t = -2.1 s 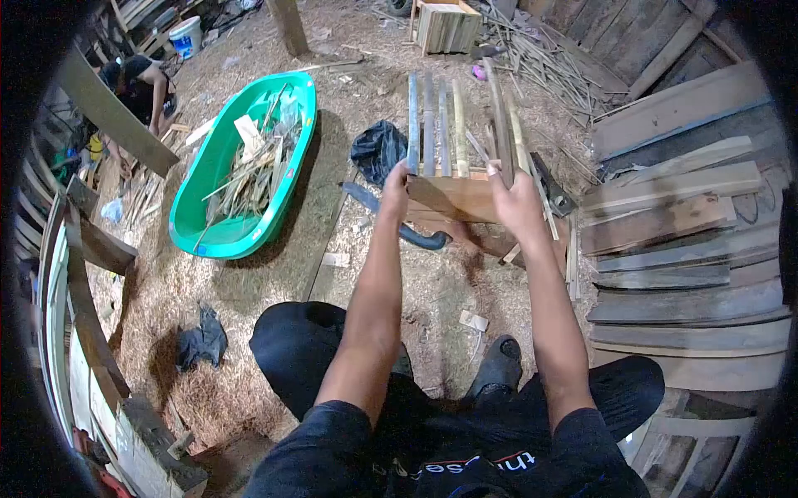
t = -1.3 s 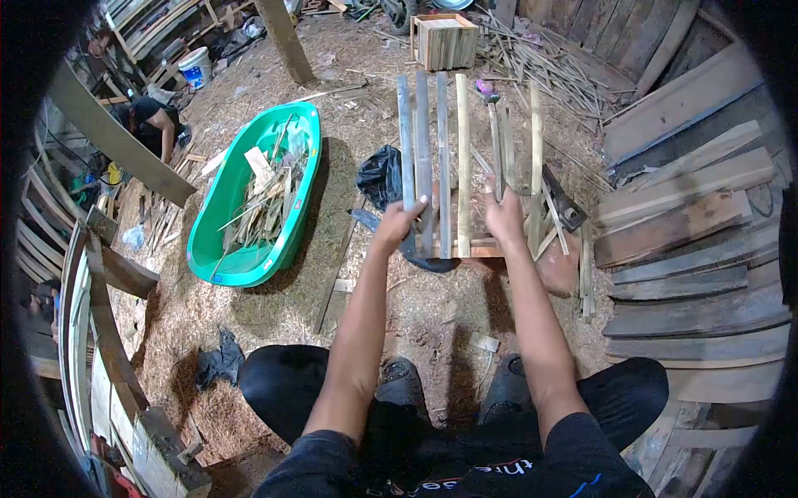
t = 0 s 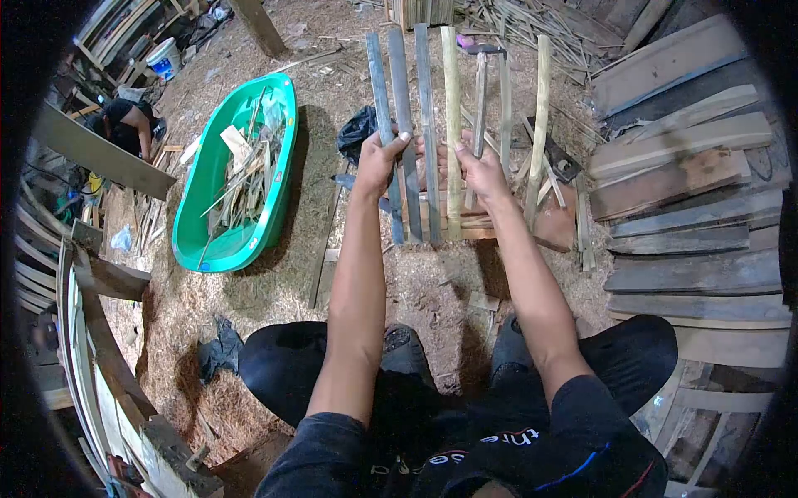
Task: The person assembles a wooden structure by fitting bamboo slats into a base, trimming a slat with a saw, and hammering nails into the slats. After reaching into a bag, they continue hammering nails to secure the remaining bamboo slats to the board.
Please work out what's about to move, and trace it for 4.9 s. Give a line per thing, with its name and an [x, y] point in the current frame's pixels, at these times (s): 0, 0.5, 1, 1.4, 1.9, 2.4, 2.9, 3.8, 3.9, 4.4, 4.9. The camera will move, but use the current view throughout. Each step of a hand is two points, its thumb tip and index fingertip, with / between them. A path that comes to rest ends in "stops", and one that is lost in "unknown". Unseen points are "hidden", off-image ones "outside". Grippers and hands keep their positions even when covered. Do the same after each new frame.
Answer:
wooden base with upright slats: [455, 156] [457, 153] [456, 153] [456, 153] [456, 151] [452, 145] [446, 145] [446, 143] [430, 129] [416, 115] [414, 118]
wooden-handled hammer: [479, 115] [479, 111] [480, 113] [480, 113] [481, 112] [498, 117] [506, 117] [537, 157] [527, 142] [507, 163] [539, 192]
brownish bamboo slat: hidden hidden hidden hidden hidden hidden hidden hidden hidden [539, 201] [554, 194]
left hand: [405, 135]/[409, 132] [407, 129]/[410, 127] [407, 132]/[411, 129] [408, 134]/[411, 130] [400, 132]/[412, 138] [381, 122]/[399, 146] [370, 144]/[389, 152] [395, 151]/[400, 155] [384, 146]/[385, 147] [388, 147]/[369, 136] [484, 202]/[482, 190]
right hand: [456, 143]/[451, 138] [454, 138]/[452, 129] [456, 141]/[455, 130] [456, 141]/[455, 132] [457, 141]/[458, 131] [481, 139]/[476, 131] [493, 137]/[488, 133] [518, 158]/[516, 154] [508, 145]/[504, 142] [492, 172]/[489, 168] [535, 207]/[551, 198]

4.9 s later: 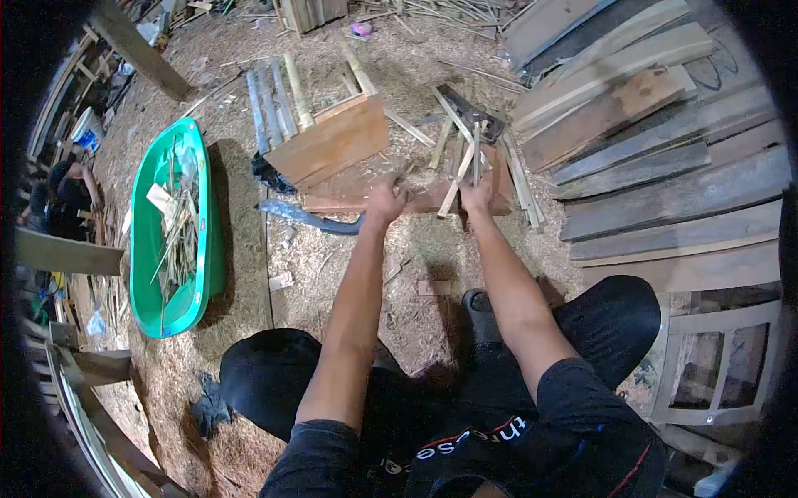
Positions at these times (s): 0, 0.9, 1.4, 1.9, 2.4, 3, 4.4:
pale bamboo slat: [409, 127] [409, 127] [409, 127] [409, 127] [409, 127] [402, 115] [461, 58]
bunch of bamboo slats: [522, 182] [522, 182] [520, 171] [528, 155] [504, 127] stops
left hand: [404, 188]/[399, 177] [450, 164]/[442, 169] [464, 179]/[449, 168] [455, 177]/[449, 176] [432, 176]/[425, 177] [410, 158]/[409, 156] [371, 152]/[367, 132]
right hand: [461, 178]/[477, 164] [491, 172]/[494, 179] [516, 196]/[532, 189] [522, 193]/[534, 192] [495, 164]/[504, 166] [430, 137]/[436, 131] [537, 44]/[534, 49]

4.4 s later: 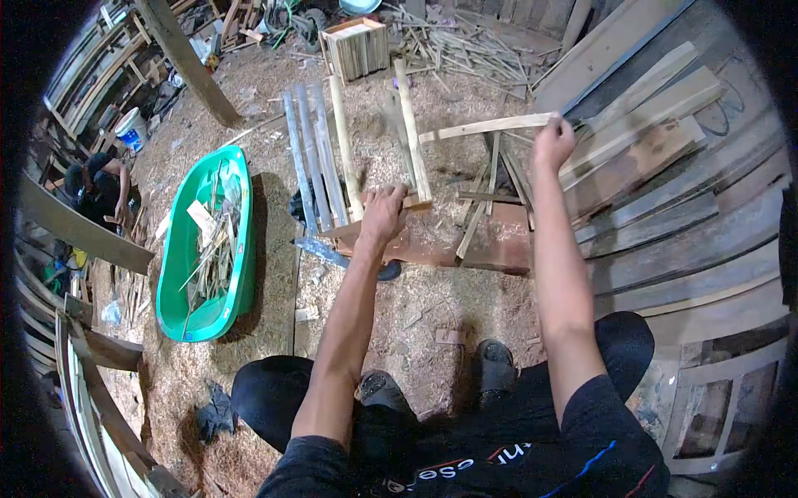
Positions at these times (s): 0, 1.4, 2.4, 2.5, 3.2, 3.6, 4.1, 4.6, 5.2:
wooden base with upright slats: [359, 178] [374, 189] stops
pale bamboo slat: [489, 124] [475, 127] [455, 153] stops
left hand: [405, 207]/[402, 189] [423, 214]/[419, 210] [440, 206]/[430, 215] [439, 205]/[429, 214] [443, 208]/[431, 220] [442, 209]/[430, 221] [436, 206]/[427, 212] [436, 205]/[429, 200] [437, 202]/[429, 199]
right hand: [556, 112]/[554, 116] [470, 146]/[469, 140] [453, 172]/[448, 170] [453, 173]/[448, 171] [453, 172]/[453, 170] [450, 170]/[445, 168] [441, 171]/[440, 169] [437, 171]/[436, 169] [444, 171]/[442, 170]

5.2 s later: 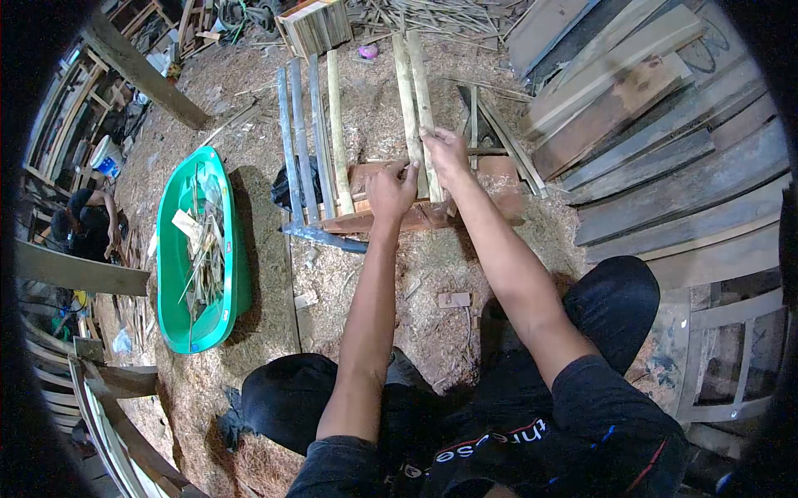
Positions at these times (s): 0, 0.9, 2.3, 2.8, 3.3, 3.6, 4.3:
pale bamboo slat: [425, 116] [426, 116] [426, 114] [457, 109] [455, 95] [441, 109] [477, 105]
dark-bladed hand saw: [470, 110] [470, 110] [470, 110] [470, 110] [470, 110] [470, 110] [490, 105]
left hand: [416, 162]/[408, 162] [417, 166]/[410, 165] [415, 167]/[406, 160] [407, 152]/[404, 145] [439, 153]/[434, 149] [434, 156]/[429, 150] [469, 141]/[465, 144]
right hand: [420, 130]/[418, 130] [418, 127]/[415, 128] [425, 126]/[418, 127] [457, 121]/[452, 121] [447, 122]/[443, 117] [466, 128]/[457, 134] [490, 140]/[490, 145]

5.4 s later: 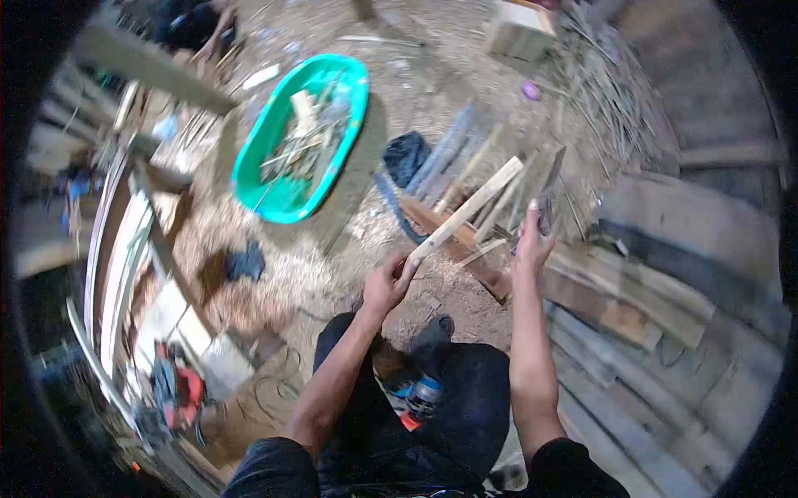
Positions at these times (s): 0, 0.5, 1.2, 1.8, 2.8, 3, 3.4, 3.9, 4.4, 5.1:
pale bamboo slat: [464, 212] [280, 309] [205, 392] [192, 367] [188, 353] stops
dark-bladed hand saw: [547, 193] [233, 222] [137, 346] [145, 310] [157, 299] [158, 300] [158, 300] [164, 296] [149, 301] [155, 302]
left hand: [416, 263]/[410, 258] [282, 372]/[280, 364] [195, 364]/[182, 355] [186, 335]/[173, 330] [178, 301]/[170, 302] stops
right hand: [535, 203]/[529, 212] [281, 240]/[293, 234] [186, 357]/[211, 347] [181, 299]/[193, 305] [189, 281]/[199, 280] [190, 284]/[201, 284] [190, 281]/[201, 282] [196, 275]/[206, 275] [181, 280]/[191, 281] [186, 281]/[196, 282]

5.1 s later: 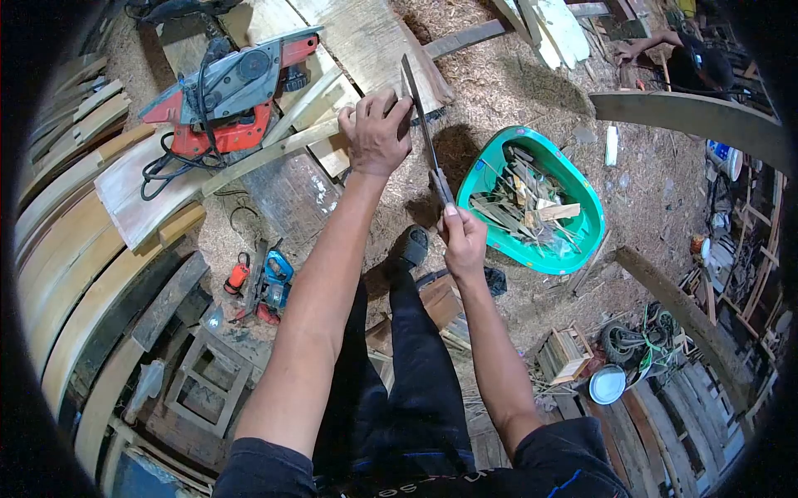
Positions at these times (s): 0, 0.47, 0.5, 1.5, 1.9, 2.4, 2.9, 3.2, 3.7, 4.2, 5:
dark-bladed hand saw: [428, 141] [424, 128] [426, 133] [426, 140] [427, 127] [426, 132] [420, 113] [418, 107] [425, 134] [421, 115] [426, 131]
right hand: [447, 204]/[444, 230] [448, 199]/[443, 224] [448, 198]/[442, 224] [444, 201]/[440, 227] [448, 193]/[443, 219] [444, 196]/[443, 223] [443, 186]/[439, 213] [443, 173]/[437, 200] [447, 200]/[442, 226] [443, 182]/[438, 207] [449, 197]/[443, 222]

